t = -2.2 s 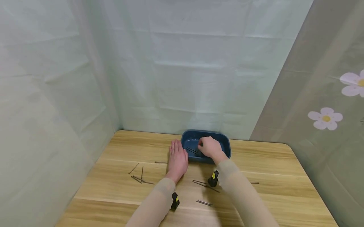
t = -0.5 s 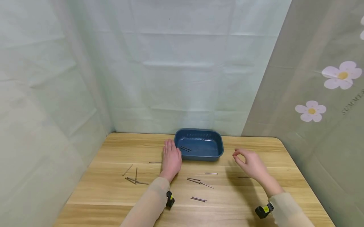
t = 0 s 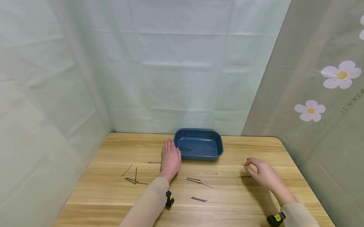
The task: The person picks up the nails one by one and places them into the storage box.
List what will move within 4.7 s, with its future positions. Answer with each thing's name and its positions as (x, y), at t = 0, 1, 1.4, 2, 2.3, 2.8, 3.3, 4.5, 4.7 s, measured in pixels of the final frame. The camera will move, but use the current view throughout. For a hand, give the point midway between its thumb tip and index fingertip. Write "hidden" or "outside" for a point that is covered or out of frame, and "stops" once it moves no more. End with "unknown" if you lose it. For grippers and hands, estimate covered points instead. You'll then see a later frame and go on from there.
thin metal nail: (245, 177) (245, 177) (243, 177) (242, 177) (242, 176) (242, 176) (244, 174) (235, 160) (233, 159)
right hand: (240, 167) (242, 178) (242, 178) (241, 179) (241, 178) (242, 179) (245, 178) (234, 165) (231, 164)

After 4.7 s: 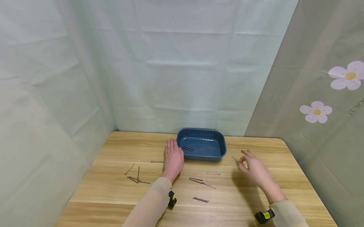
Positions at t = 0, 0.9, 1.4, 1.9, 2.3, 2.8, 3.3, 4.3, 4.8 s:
thin metal nail: (236, 160) (229, 158) (224, 156) (214, 154) (207, 151) (202, 148) (200, 147) (195, 147) hidden
right hand: (234, 165) (227, 161) (222, 161) (213, 159) (206, 156) (200, 153) (198, 151) (193, 151) unknown

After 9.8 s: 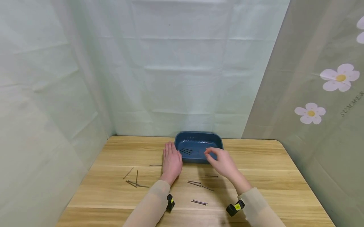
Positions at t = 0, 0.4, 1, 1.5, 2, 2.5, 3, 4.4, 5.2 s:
thin metal nail: (212, 176) (212, 176) (212, 176) (212, 176) (212, 176) (210, 177) (210, 177) (205, 173) (202, 160)
right hand: (198, 155) (201, 160) (207, 170) (210, 175) (209, 177) (209, 178) (211, 180) (204, 176) (202, 164)

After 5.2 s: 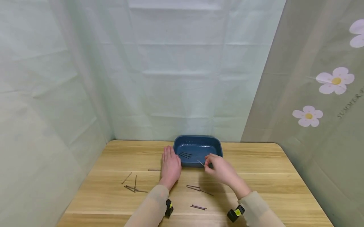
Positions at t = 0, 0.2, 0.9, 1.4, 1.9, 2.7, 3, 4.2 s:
thin metal nail: (201, 163) (202, 162) (203, 157) (200, 155) (197, 153) (190, 152) stops
right hand: (201, 167) (200, 166) (201, 162) (198, 159) (193, 158) (189, 156) (188, 156) (188, 152)

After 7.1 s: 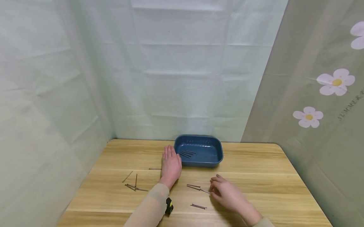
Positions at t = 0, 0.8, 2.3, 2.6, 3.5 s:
thin metal nail: (206, 192) (205, 192) (207, 192) (207, 193) (207, 181)
right hand: (205, 193) (204, 194) (208, 196) (208, 196) (207, 184)

